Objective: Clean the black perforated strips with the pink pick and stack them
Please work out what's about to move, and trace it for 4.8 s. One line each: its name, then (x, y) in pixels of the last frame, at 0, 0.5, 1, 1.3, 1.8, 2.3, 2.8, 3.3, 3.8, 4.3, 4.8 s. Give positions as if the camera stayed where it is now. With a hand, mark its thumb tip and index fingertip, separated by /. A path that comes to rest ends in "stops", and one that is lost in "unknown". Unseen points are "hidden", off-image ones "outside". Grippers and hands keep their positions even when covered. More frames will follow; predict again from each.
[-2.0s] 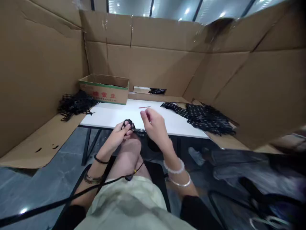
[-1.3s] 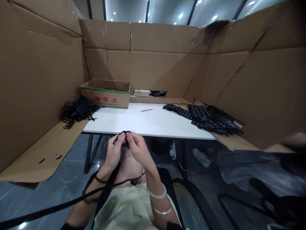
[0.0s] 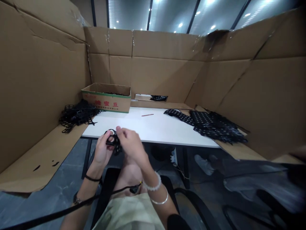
black perforated strip with large holes: (114, 140) (121, 142) (123, 143) (126, 150) (125, 140) (112, 137) (115, 139) (118, 138) (106, 137) (107, 137) (119, 138)
left hand: (111, 130)/(111, 136) (120, 136)/(120, 147) (128, 139)/(127, 144) (128, 141)/(126, 150) (122, 134)/(119, 137) (111, 129)/(107, 135) (118, 132)/(115, 138) unknown
right hand: (118, 126)/(123, 138) (126, 137)/(125, 147) (130, 138)/(127, 146) (129, 138)/(126, 147) (136, 135)/(133, 142) (158, 76)/(151, 79) (122, 129)/(118, 142) (134, 133)/(129, 142) (139, 72)/(145, 76) (116, 130)/(109, 144) (136, 134)/(131, 142)

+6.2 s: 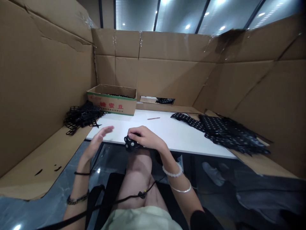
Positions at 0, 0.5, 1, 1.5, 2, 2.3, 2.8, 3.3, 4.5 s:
black perforated strip with large holes: (132, 143) (128, 145) (125, 141) (110, 141) (115, 146) (117, 147) (100, 145) (108, 149) (105, 151)
left hand: (105, 135)/(114, 129) (128, 143)/(125, 151) (127, 137)/(123, 147) (109, 134)/(105, 145) (116, 138)/(113, 147) (116, 140)/(111, 151) (93, 134)/(92, 147) (107, 139)/(102, 149) (92, 138)/(93, 145)
right hand: (129, 134)/(132, 140) (130, 130)/(130, 134) (129, 133)/(130, 143) (150, 67)/(150, 77) (120, 133)/(124, 142) (122, 134)/(124, 145) (172, 71)/(168, 76) (121, 124)/(123, 135) (159, 72)/(157, 80)

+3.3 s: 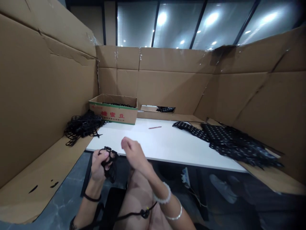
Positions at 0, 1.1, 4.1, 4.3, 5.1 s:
black perforated strip with large holes: (109, 162) (106, 165) hidden (111, 156) (122, 151)
left hand: (109, 152)/(103, 163) (92, 150)/(94, 158) unknown
right hand: (123, 136)/(125, 146) (160, 84)/(158, 91) (156, 137)/(153, 149) (187, 111)/(170, 117) (121, 144)/(124, 155)

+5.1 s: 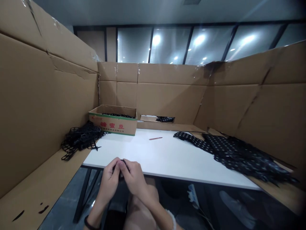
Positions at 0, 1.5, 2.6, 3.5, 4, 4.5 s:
black perforated strip with large holes: (120, 167) (118, 167) (94, 70) hidden hidden hidden
black perforated strip: hidden hidden hidden hidden (185, 135) (190, 109)
left hand: (120, 160)/(120, 171) (118, 158)/(122, 159) (101, 153)/(101, 155) (121, 140)/(121, 138) unknown
right hand: (120, 160)/(122, 172) (127, 152)/(128, 159) (118, 124)/(117, 119) (179, 144)/(177, 143) (192, 136)/(189, 135) (200, 103)/(196, 101)

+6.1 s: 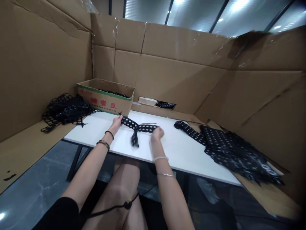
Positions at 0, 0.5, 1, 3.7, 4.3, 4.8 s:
pink pick: (149, 123) (149, 123) (149, 123) (149, 123) (149, 123) (143, 121)
black perforated strip: (130, 123) (136, 125) (136, 125) (128, 130) (127, 132) (126, 134)
black perforated strip: (147, 128) (170, 134) hidden (177, 139) stops
left hand: (124, 117)/(125, 118) (119, 114)/(120, 116) (123, 115)/(124, 115) (122, 115)/(123, 114) (127, 124)/(129, 113) (132, 121)/(132, 122)
right hand: (157, 125)/(154, 126) (244, 145)/(235, 127) (208, 123)/(202, 116) (155, 128)/(158, 126) (136, 118)/(132, 118) (145, 123)/(146, 121)

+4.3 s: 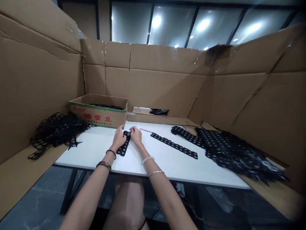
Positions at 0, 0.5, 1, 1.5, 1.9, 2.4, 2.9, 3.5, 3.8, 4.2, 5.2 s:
pink pick: (146, 130) (140, 131) (139, 130) (138, 129) (137, 129) (133, 133) (137, 133) (130, 131) (134, 130) (138, 131) (133, 134)
black perforated strip: (124, 144) (123, 147) (126, 142) (124, 141) (125, 143) (119, 150) (117, 152) (117, 153) (114, 153) (113, 149) (109, 156)
left hand: (124, 136)/(124, 125) (128, 132)/(129, 133) (126, 132)/(127, 128) (116, 126)/(122, 127) (120, 128)/(124, 128) (123, 129)/(125, 131) (127, 133)/(127, 135) (125, 132)/(127, 135) (127, 133)/(128, 135) (133, 131)/(132, 136) (129, 132)/(130, 137)
right hand: (132, 129)/(128, 129) (142, 133)/(143, 131) (140, 136)/(147, 134) (140, 137)/(142, 138) (141, 132)/(139, 134) (134, 128)/(132, 123) (135, 126)/(132, 126) (128, 133)/(127, 131) (131, 130)/(130, 129) (133, 131)/(133, 132) (131, 133)/(128, 130)

